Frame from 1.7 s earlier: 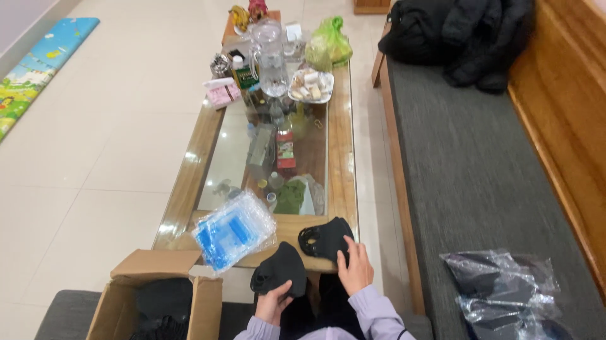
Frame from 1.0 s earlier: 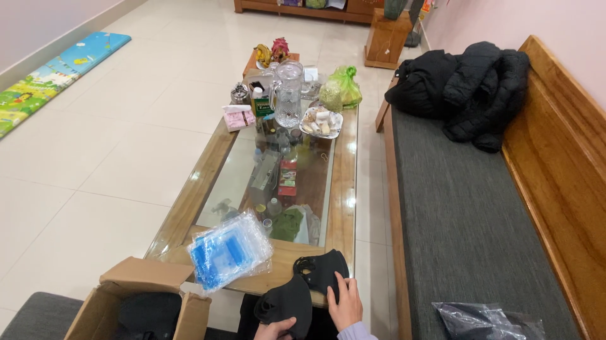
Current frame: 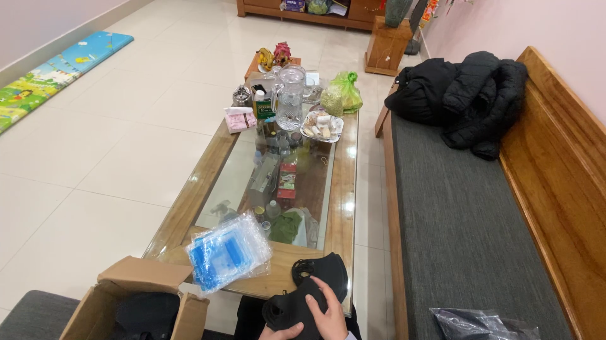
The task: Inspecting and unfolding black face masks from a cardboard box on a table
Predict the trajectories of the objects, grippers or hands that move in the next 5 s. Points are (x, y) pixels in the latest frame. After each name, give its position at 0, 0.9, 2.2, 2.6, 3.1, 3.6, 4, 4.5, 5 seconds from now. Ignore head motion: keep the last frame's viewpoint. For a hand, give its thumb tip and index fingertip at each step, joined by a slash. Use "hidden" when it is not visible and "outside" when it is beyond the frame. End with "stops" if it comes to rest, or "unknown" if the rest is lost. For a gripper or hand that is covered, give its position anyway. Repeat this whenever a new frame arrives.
stack of black face masks: (294, 309) (280, 305) (273, 299) (274, 300) (273, 302) (274, 302) (281, 302) (293, 305) (290, 315)
black face mask: hidden (290, 293) (323, 270) stops
left hand: (303, 323)/(296, 302) (294, 313)/(286, 304) (284, 309)/(273, 300) (284, 309)/(273, 301) (285, 310)/(272, 305) (285, 311)/(273, 305) (289, 310)/(277, 305) (299, 317)/(289, 305) (300, 326)/(295, 315)
right hand: (309, 295)/(311, 276) (301, 306)/(299, 298) (338, 283)/(344, 270) (338, 284)/(346, 269) (337, 284)/(347, 270) (339, 281)/(349, 266) (336, 283)/(343, 269) (306, 298)/(310, 276) (308, 293)/(308, 291)

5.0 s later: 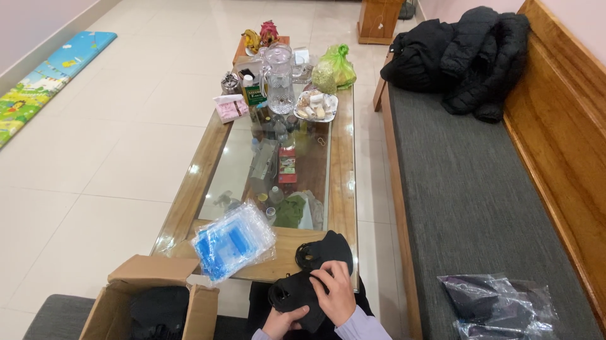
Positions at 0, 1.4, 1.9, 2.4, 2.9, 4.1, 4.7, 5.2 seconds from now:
stack of black face masks: (297, 297) (277, 291) (295, 283) (310, 282) (318, 294) (270, 294) (276, 298) (281, 303)
black face mask: (301, 291) (326, 255) (329, 253) (329, 253) (329, 253) hidden hidden hidden
left hand: (308, 307)/(303, 297) (287, 302)/(278, 291) (305, 290)/(296, 280) (317, 289)/(310, 281) (327, 304)/(319, 292) (282, 297)/(268, 304) (285, 304)/(277, 302) (291, 309)/(284, 307)
right hand: (312, 276)/(312, 274) (338, 268)/(344, 250) (335, 274)/(340, 256) (346, 265)/(338, 257) (333, 279)/(334, 260) (341, 271)/(346, 264) (341, 271)/(347, 253) (338, 270)/(339, 255)

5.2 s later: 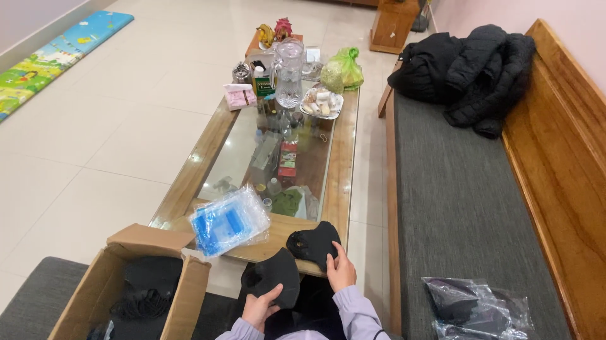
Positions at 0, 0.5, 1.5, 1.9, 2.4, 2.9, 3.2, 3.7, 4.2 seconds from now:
stack of black face masks: (273, 279) (282, 284) (290, 295) (276, 292) (275, 293) (267, 289) (269, 288) stops
black face mask: hidden hidden (295, 289) (287, 283) (292, 285) (319, 245) stops
left hand: (282, 284)/(274, 283) (286, 286)/(270, 291) (298, 297)/(289, 294) (290, 295)/(287, 293) (289, 302)/(285, 297) (277, 299)/(268, 298) (278, 297)/(274, 293) (279, 293)/(258, 300) (282, 294)/(279, 291)
right hand: (330, 255)/(332, 242) (326, 258)/(319, 256) (308, 279)/(307, 277) (299, 295)/(300, 295) (306, 284)/(304, 276) (329, 257)/(337, 249) (332, 259)/(339, 251) (333, 259)/(345, 246) (319, 267)/(321, 246)

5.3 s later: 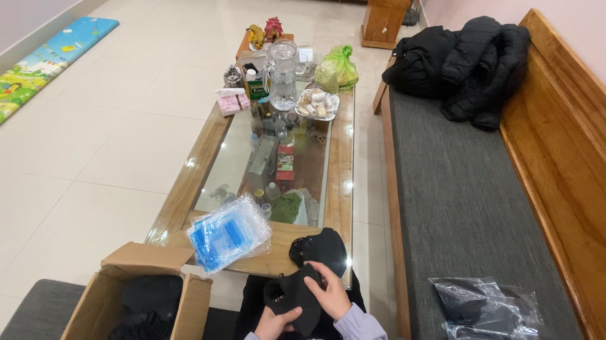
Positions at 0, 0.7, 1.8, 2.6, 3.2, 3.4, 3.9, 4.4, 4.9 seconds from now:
stack of black face masks: (294, 297) (273, 291) (272, 293) (287, 291) (291, 299) (292, 302) (280, 300) (275, 298) (271, 294)
black face mask: hidden (283, 280) (320, 251) (320, 253) (320, 253) (320, 253) (320, 253) (320, 253) hidden
black face mask: hidden hidden hidden hidden hidden hidden (285, 289) (289, 281) (321, 252)
left hand: (302, 306)/(295, 296) (292, 299)/(287, 291) (281, 302)/(278, 302) (293, 298)/(283, 296) (298, 311)/(296, 302) (300, 314)/(295, 305) (290, 304)/(285, 295) (285, 305)/(275, 296) (278, 303)/(276, 302)
right hand: (307, 278)/(306, 264) (299, 291)/(298, 284) (334, 262)/(341, 251) (326, 263)/(326, 254) (304, 280)/(303, 265) (307, 278)/(303, 271) (300, 287)/(299, 279) (305, 282)/(303, 276) (334, 264)/(341, 253)

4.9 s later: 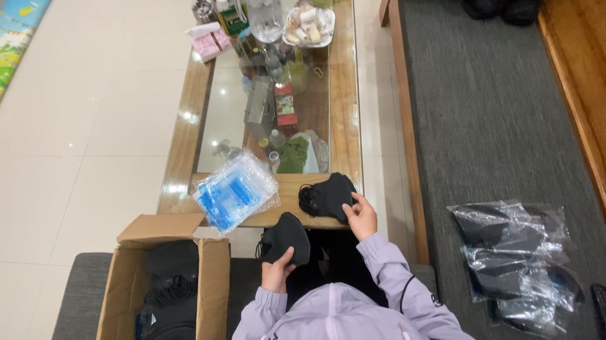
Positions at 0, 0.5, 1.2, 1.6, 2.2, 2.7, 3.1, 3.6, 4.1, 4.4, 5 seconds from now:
stack of black face masks: (285, 241) (286, 242) (294, 242) (300, 241) (310, 250) (307, 250) (286, 244) (286, 244) (288, 244) (288, 244) (293, 244)
black face mask: hidden hidden hidden hidden hidden hidden (291, 233) (323, 201) stops
left hand: (293, 249)/(291, 247) (296, 248)/(288, 251) (302, 247)/(301, 246) (307, 245)/(306, 238) (321, 257)/(315, 248) (317, 255)/(313, 251) (304, 245)/(302, 241) (293, 252)/(279, 257) (297, 252)/(287, 253) (296, 250)/(282, 255) (301, 253)/(298, 248)
right hand: (345, 205)/(351, 193) (342, 208)/(346, 193) (340, 207)/(344, 191) (310, 233)/(313, 214) (317, 228)/(313, 212) (313, 232)/(309, 221) (309, 244)/(308, 232) (335, 211)/(340, 204) (343, 208)/(349, 196) (342, 209)/(343, 195) (338, 208)/(342, 192)

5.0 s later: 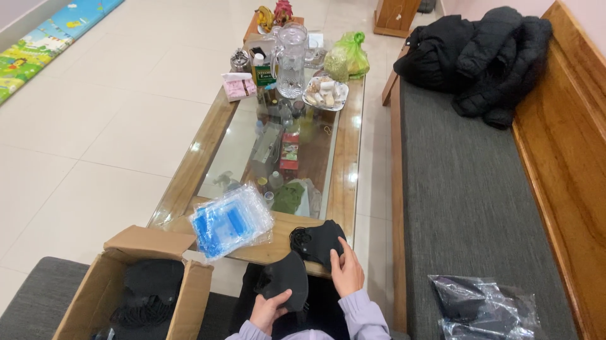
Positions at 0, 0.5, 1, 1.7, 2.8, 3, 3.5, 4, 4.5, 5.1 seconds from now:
stack of black face masks: (284, 281) (295, 283) (295, 291) (273, 279) (273, 277) (274, 277) (275, 279) (281, 279) (290, 287) (287, 289)
black face mask: hidden hidden hidden (283, 269) (323, 239) stops
left hand: (291, 291)/(287, 286) (300, 296)/(298, 285) (302, 302)/(299, 291) (288, 286)/(285, 282) (279, 287)/(276, 284) (281, 288)/(278, 284) (284, 286)/(269, 290) (289, 290)/(287, 280) (296, 295)/(289, 284) (293, 296)/(288, 288)
right hand: (334, 251)/(339, 237) (305, 268)/(305, 251) (308, 267)/(304, 262) (295, 283)/(295, 281) (336, 252)/(342, 241) (336, 252)/(343, 239) (335, 254)/(339, 240) (311, 261)/(316, 246) (304, 271)/(304, 252) (299, 274)/(300, 266)

